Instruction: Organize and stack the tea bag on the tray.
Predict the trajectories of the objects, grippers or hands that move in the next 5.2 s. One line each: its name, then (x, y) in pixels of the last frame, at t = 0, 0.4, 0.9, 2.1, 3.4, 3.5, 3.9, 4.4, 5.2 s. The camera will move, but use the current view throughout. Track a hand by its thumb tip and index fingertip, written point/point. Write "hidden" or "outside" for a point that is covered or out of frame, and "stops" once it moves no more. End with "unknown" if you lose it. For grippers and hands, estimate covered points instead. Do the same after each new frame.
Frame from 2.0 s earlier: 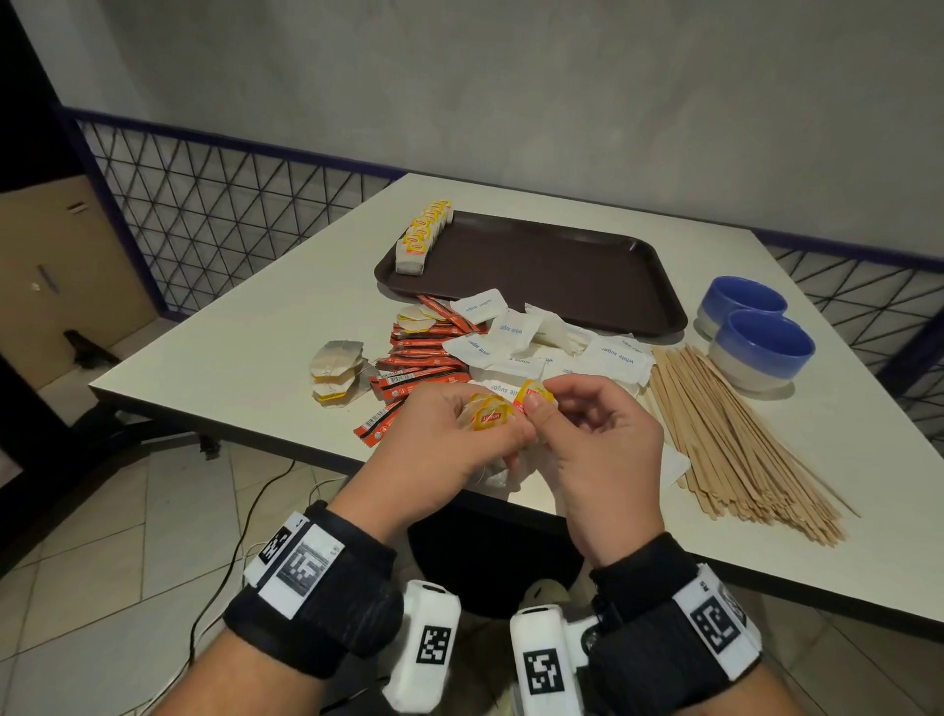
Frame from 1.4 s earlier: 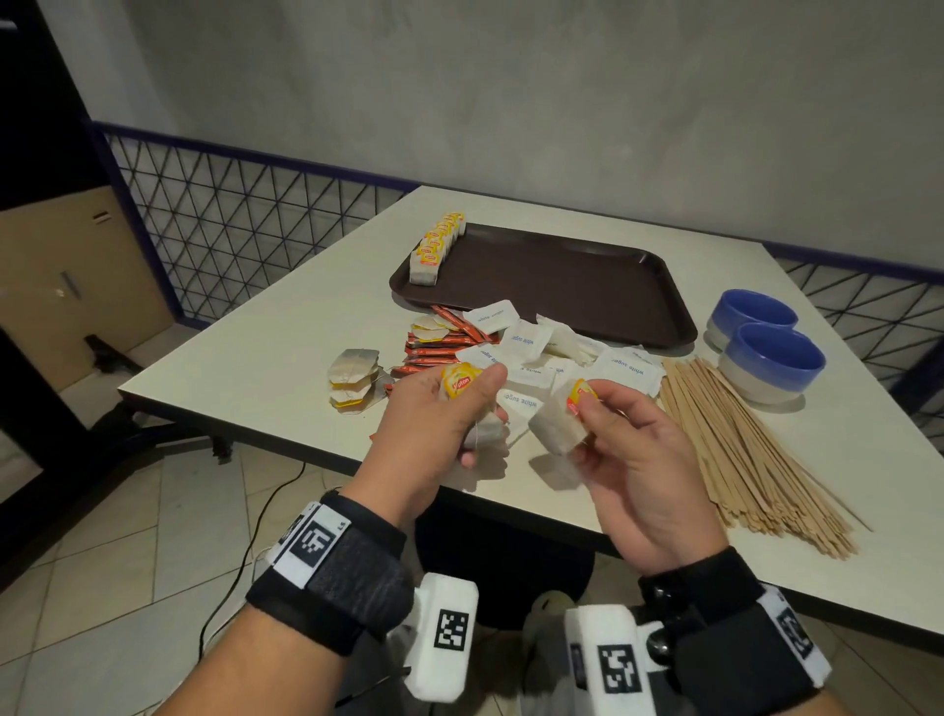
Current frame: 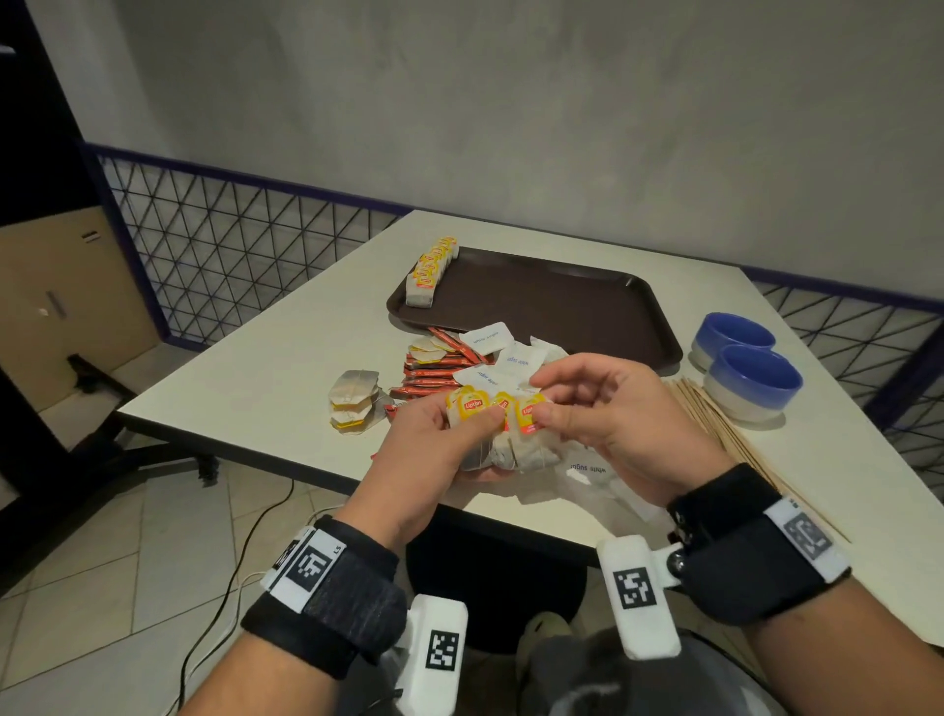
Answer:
yellow-tagged tea bag: (534, 431) (514, 441) (526, 430) (529, 439) (531, 431) (532, 434) (541, 438) (537, 437) (538, 423)
small bunch of yellow-tagged tea bags: (478, 422) (470, 421) (468, 427) (463, 426) (457, 424) (455, 424) (459, 425) stops
left hand: (495, 411)/(506, 405) (495, 398)/(515, 413) (506, 430)/(504, 410) (511, 429)/(507, 404) (509, 412)/(510, 408) (506, 410)/(508, 406) (498, 408)/(505, 414) (497, 411)/(503, 416) (511, 430)/(514, 408)
right hand: (537, 418)/(533, 387) (507, 420)/(496, 392) (530, 406)/(520, 394) (537, 424)/(519, 418) (544, 420)/(536, 409) (546, 420)/(538, 415) (561, 418)/(553, 417) (558, 419)/(549, 414) (548, 404)/(544, 402)

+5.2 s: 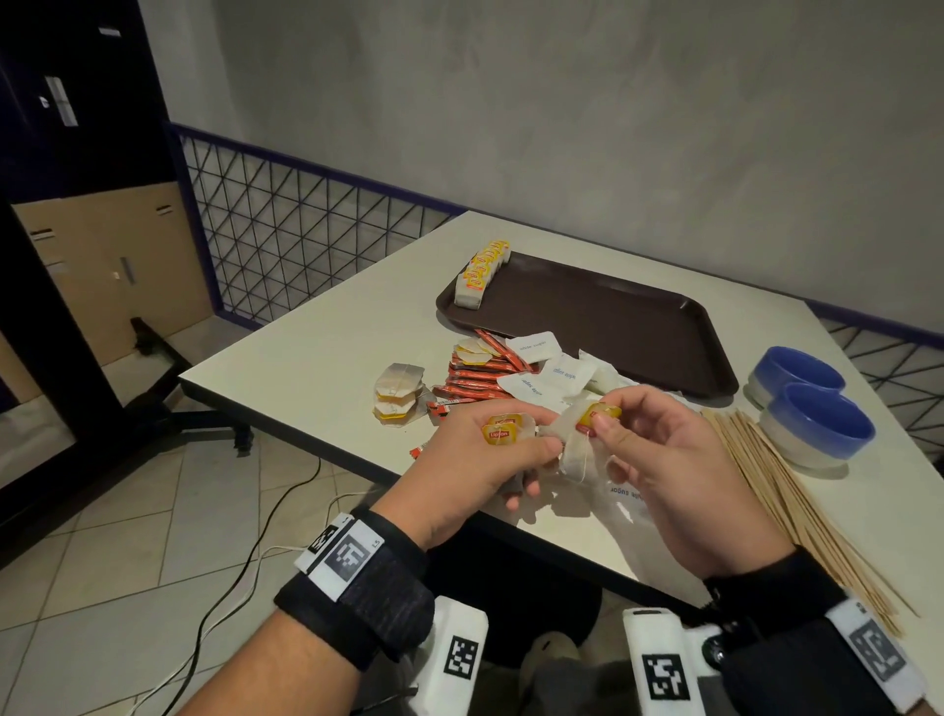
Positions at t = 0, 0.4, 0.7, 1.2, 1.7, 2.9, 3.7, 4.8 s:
yellow-tagged tea bag: (584, 440) (582, 428) (571, 430) (567, 433) (563, 435) hidden hidden (478, 241)
small bunch of yellow-tagged tea bags: (504, 438) (505, 436) (502, 432) (496, 431) (499, 437) hidden hidden (328, 338)
left hand: (555, 444)/(561, 421) (564, 427)/(567, 443) (556, 424)/(558, 433) (548, 425)/(556, 435) (548, 426)/(555, 442) unknown
right hand: (597, 422)/(593, 419) (586, 407)/(591, 391) (572, 415)/(579, 389) (584, 415)/(583, 404) (572, 405)/(571, 398) unknown

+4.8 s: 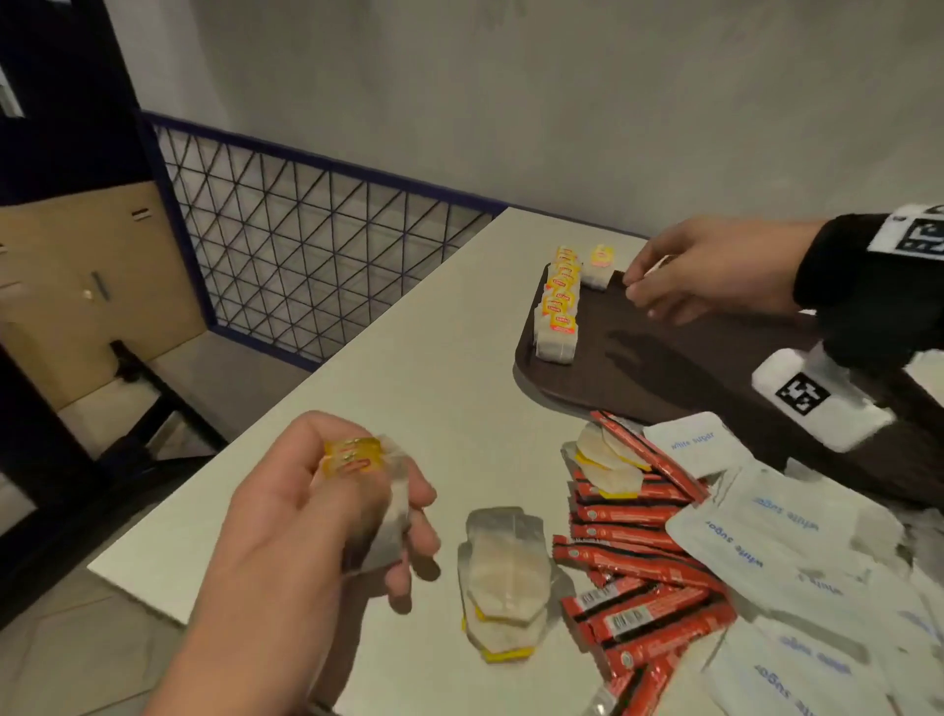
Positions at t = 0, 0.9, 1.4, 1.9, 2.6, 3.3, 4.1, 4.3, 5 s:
small bunch of yellow-tagged tea bags: (369, 495) (453, 452) (458, 463) (467, 462) (463, 457) (459, 471) hidden hidden hidden
left hand: (402, 504)/(402, 502) (422, 485)/(452, 509) (422, 470)/(446, 490) (412, 456)/(432, 483) (406, 452)/(437, 478) (429, 474)/(453, 498) unknown
right hand: (629, 296)/(630, 293) (436, 459)/(459, 459) (432, 492)/(439, 469) (461, 520)/(455, 454) (432, 533)/(415, 401) (451, 495)/(461, 490) unknown

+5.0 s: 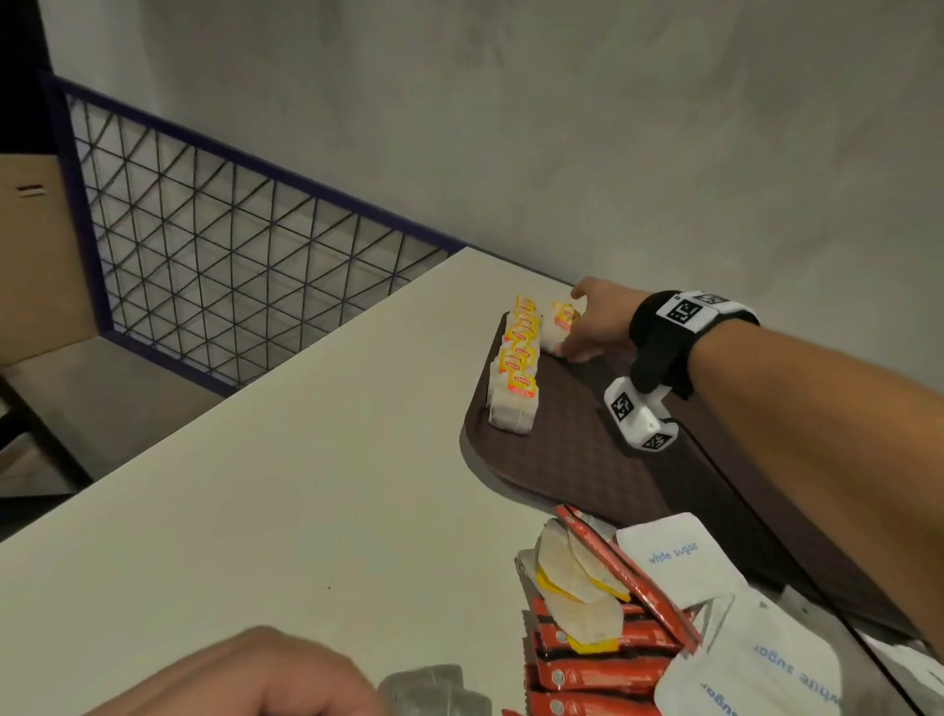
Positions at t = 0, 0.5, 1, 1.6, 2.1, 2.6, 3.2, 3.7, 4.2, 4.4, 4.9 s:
stack of tea bags: (432, 694) (432, 694) outside (391, 682) (551, 577) outside outside outside outside outside outside

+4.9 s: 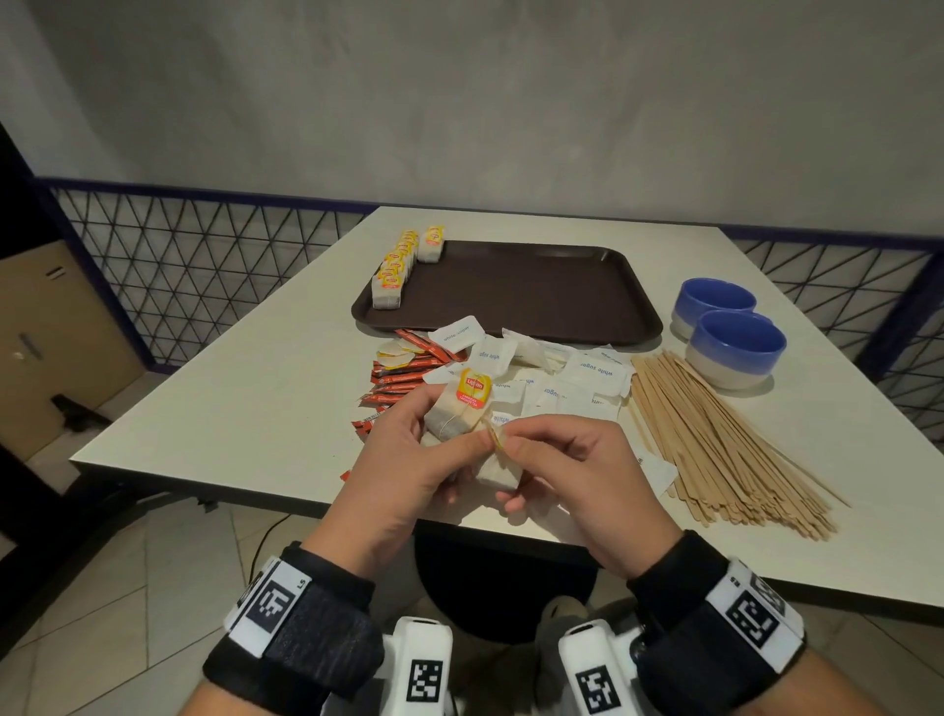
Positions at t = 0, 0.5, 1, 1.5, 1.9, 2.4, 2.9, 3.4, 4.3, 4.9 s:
stack of tea bags: (460, 406) (461, 408) (457, 407) (453, 407) (444, 401) (447, 402) (441, 399) (443, 399) (455, 416) (477, 432)
yellow-tagged tea bag: (499, 455) (501, 457) (500, 449) (496, 449) (492, 438) (497, 437) (490, 434) (492, 436) (529, 471) (507, 429)
left hand: (493, 432)/(480, 396) (489, 437)/(482, 399) (493, 432)/(477, 400) (486, 423)/(473, 396) (481, 419)/(463, 390) (483, 419)/(467, 393) (481, 415)/(464, 392) (481, 419)/(464, 396) (452, 413)/(467, 419) (494, 423)/(505, 421)
right hand: (507, 441)/(493, 441) (517, 438)/(500, 426) (519, 431)/(508, 432) (516, 433)/(505, 427) (472, 483)/(482, 413) (478, 480)/(475, 420) (493, 453)/(487, 423) (485, 468)/(485, 427) (529, 470)/(537, 470) (522, 426)/(527, 400)

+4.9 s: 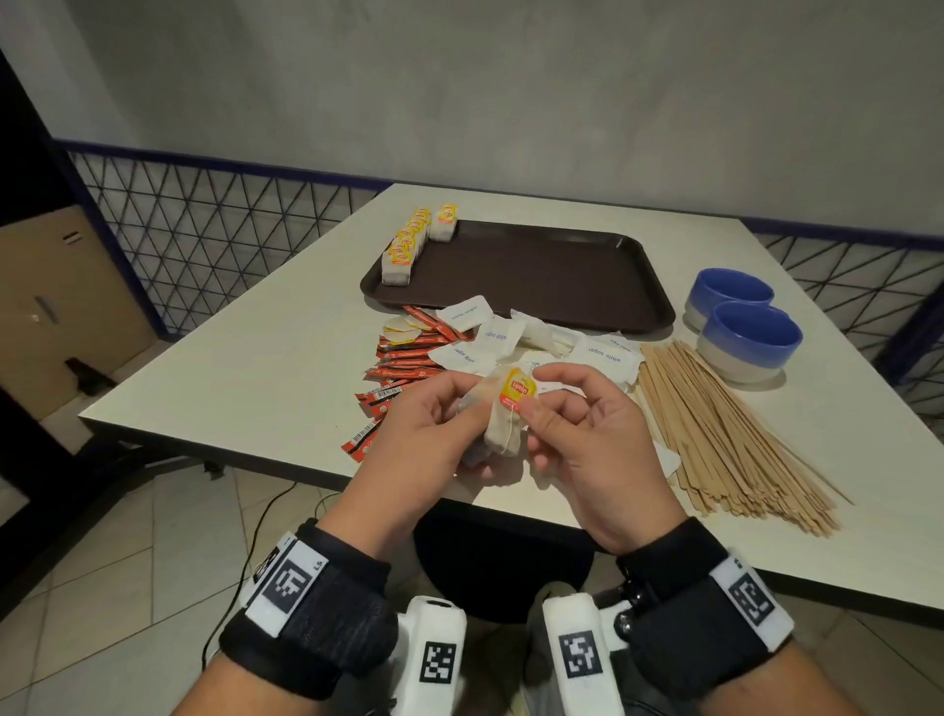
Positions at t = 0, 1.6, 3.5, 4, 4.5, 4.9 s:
stack of tea bags: (479, 409) (451, 403) hidden hidden (262, 329) (410, 353)
yellow-tagged tea bag: (510, 407) (523, 405) (441, 231) (438, 227) stops
left hand: (497, 401)/(508, 399) (477, 402)/(462, 369) unknown
right hand: (525, 405)/(532, 380) (528, 406)/(520, 402) (442, 251)/(453, 210) (438, 244)/(444, 200) (476, 201)/(485, 201) (541, 248)/(544, 255)

